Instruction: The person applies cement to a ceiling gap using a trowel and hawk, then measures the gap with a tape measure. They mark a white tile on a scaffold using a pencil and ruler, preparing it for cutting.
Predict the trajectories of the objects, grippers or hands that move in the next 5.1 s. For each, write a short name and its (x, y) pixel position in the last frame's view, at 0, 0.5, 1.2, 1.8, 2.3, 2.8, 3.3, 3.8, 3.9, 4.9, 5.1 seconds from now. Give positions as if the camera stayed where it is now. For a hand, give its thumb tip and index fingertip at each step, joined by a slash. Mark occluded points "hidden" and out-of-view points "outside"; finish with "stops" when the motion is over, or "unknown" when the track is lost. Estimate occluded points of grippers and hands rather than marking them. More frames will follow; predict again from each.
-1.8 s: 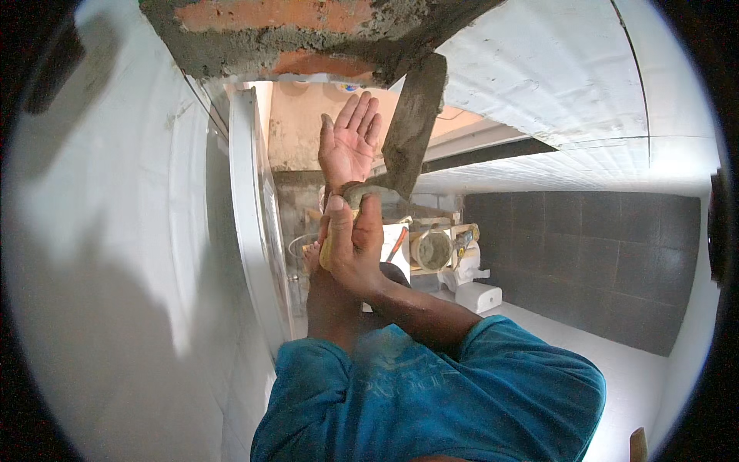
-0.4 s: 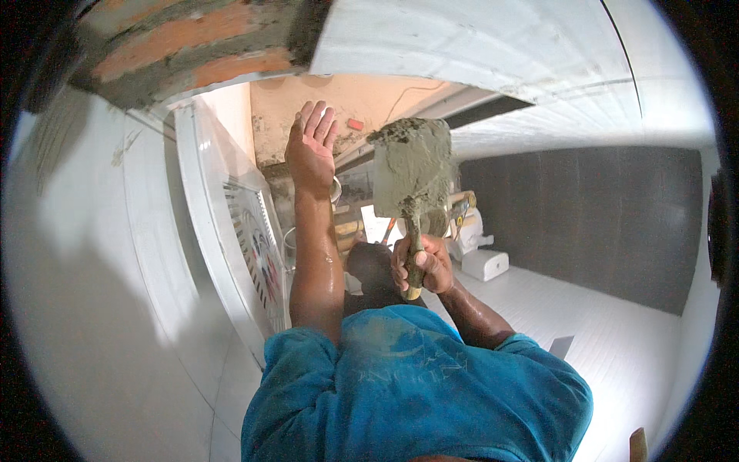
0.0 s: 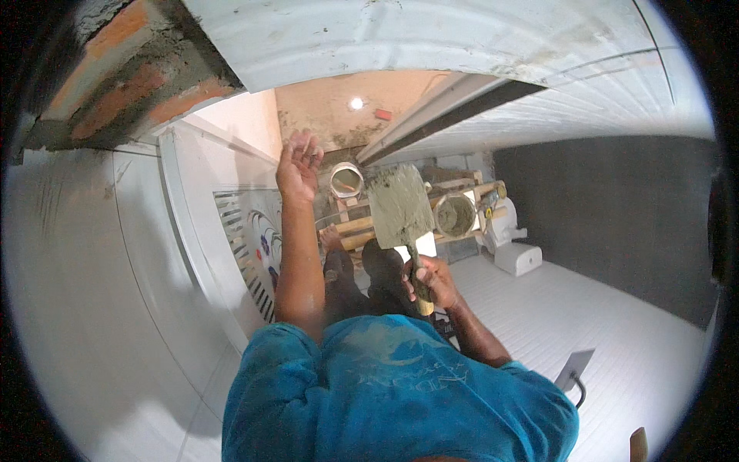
cement trowel with wooden handle: (404, 225) (430, 223) (455, 217) (455, 206) (454, 202) (455, 191) (451, 193) (452, 191) (450, 189) (500, 149) (541, 138)
left hand: (284, 142)/(298, 133) (351, 256)/(348, 257) (425, 62)/(385, 40) (475, 57)/(449, 4) (472, 79)/(469, 36) (550, 62)/(562, 4) (545, 28)/outside (568, 43)/(610, 12) (563, 38)/(606, 5) unknown
right hand: (420, 270)/(405, 278) (426, 260)/(421, 255) (453, 249)/(452, 252) (453, 240)/(451, 241) (453, 238)/(451, 240) (452, 231)/(451, 234) (450, 230)/(449, 234) (451, 231)/(451, 235) (449, 231)/(449, 235) (492, 216)/(491, 203) (528, 234)/(503, 217)

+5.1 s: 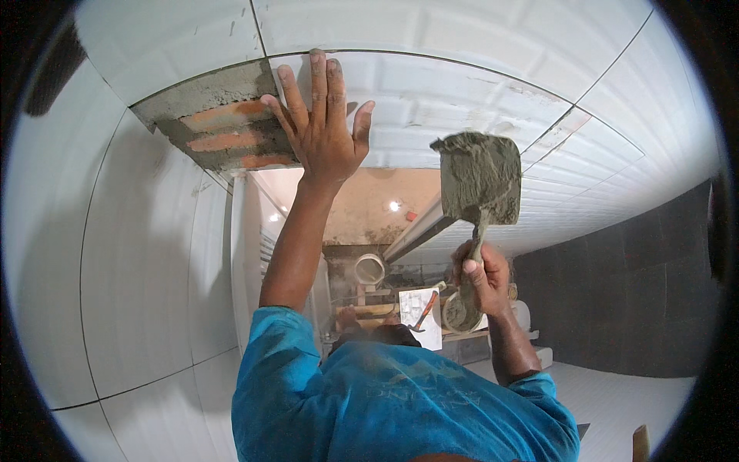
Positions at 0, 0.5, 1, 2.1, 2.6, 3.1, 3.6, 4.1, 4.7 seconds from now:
cement trowel with wooden handle: (479, 202) (461, 241) (470, 189) (443, 330) (422, 338) (442, 322) (427, 347) (416, 349) (419, 345)
left hand: (371, 107)/(329, 64) (370, 86)/(322, 51) (359, 151)/(373, 152) (435, 302)/(428, 305) (443, 304)/(436, 306) (449, 291)/(445, 289) (454, 291)/(447, 290) stops
right hand: (469, 264)/(459, 261) (448, 297)/(435, 293) (464, 260)/(451, 256) (426, 335)/(430, 340) (409, 342)/(412, 346) (437, 326)/(427, 326) (415, 346)/(416, 349) (402, 352)/(404, 356) (416, 348)/(407, 352)

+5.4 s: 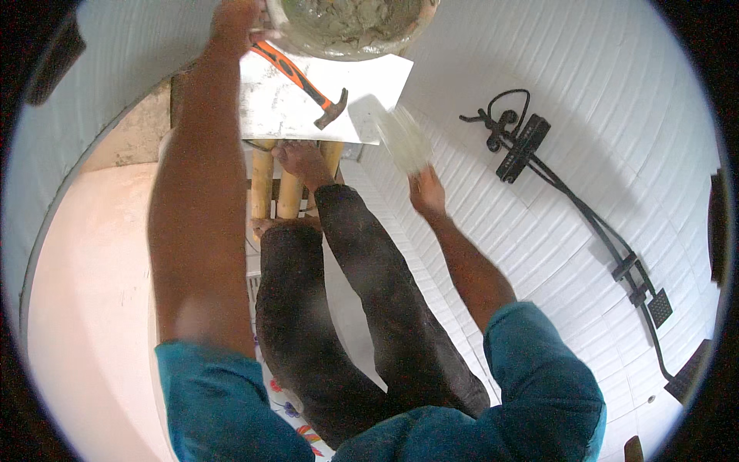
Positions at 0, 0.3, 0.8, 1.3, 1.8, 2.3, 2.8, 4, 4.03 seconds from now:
cement trowel with wooden handle: (405, 143) (427, 186) (380, 108) (417, 347) hidden hidden hidden hidden hidden
left hand: outside (247, 126)/(252, 134) (233, 299)/(239, 295) (253, 355)/(245, 342) unknown
right hand: (410, 175)/(417, 161) (413, 222)/(415, 227) (367, 126)/(359, 136) (413, 360)/(432, 343) unknown

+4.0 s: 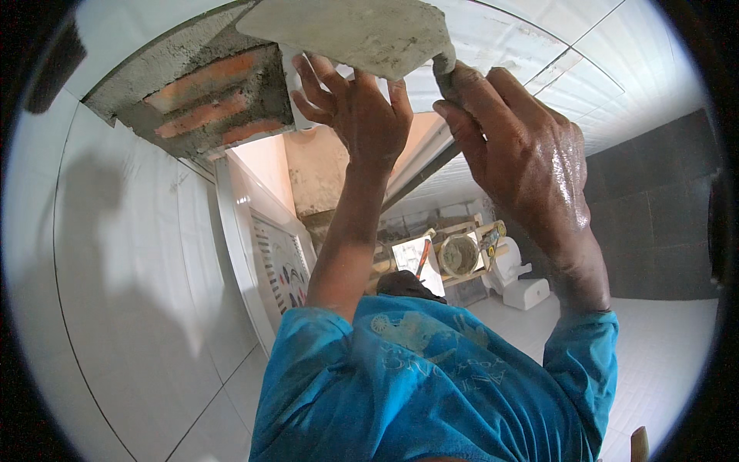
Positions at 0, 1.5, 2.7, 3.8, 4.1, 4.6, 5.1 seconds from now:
cement trowel with wooden handle: (372, 37) (394, 30) (494, 50) (604, 147) (553, 192) (541, 148) (510, 103)
left hand: (392, 82)/(360, 69) (396, 66)/(349, 36) (416, 45)/outside (504, 69)/(502, 21) (526, 84)/(534, 48) (510, 89)/(524, 56) (481, 130)/(491, 101)
right hand: (456, 111)/(461, 84) (463, 120)/(472, 99) (526, 131)/(533, 118) (592, 183)/(591, 185) (543, 226)/(537, 234) (535, 186)/(521, 188) (513, 143)/(496, 148)

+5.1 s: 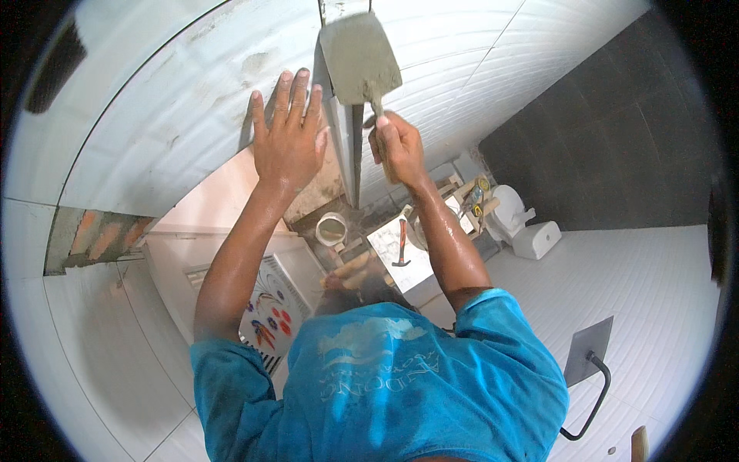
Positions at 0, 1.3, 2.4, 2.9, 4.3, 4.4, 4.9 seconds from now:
cement trowel with wooden handle: (364, 72) hidden (366, 224) (367, 231) (368, 235) stops
left hand: (325, 128)/(318, 91) (611, 258)/(616, 241) (91, 202)/(69, 216) (55, 216)/(67, 206) (63, 210)/(66, 200) (62, 211)/(66, 201) (65, 220)/(74, 211)
right hand: (382, 121)/(370, 133) (399, 240)/(401, 234) (380, 256)/(394, 253) (379, 262)/(394, 260) stops

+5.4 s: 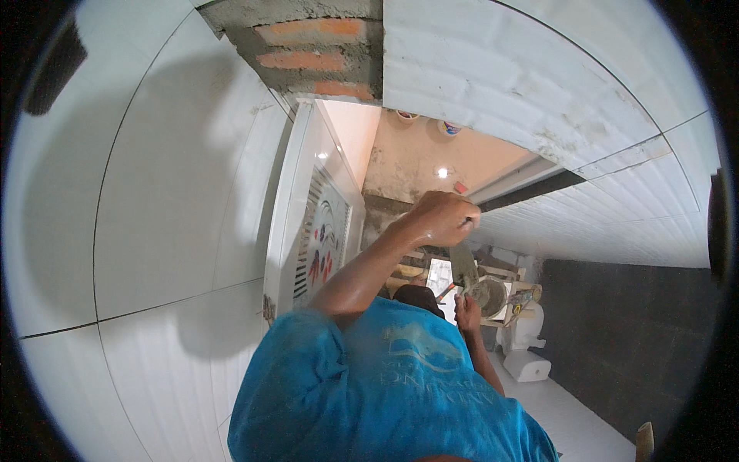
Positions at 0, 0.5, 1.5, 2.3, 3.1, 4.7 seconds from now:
cement trowel with wooden handle: (463, 270) (464, 283) (451, 293) (481, 306) stops
left hand: (468, 229)/(468, 225) (493, 276)/(490, 272) (368, 257)/(358, 252) (368, 258)/(362, 256) (475, 253)/(472, 239) unknown
right hand: (457, 297)/(459, 302) (459, 300)/(464, 291) (434, 310)/(438, 309) (471, 309)/(474, 315) (459, 263)/(454, 263) (505, 320)/(511, 320)

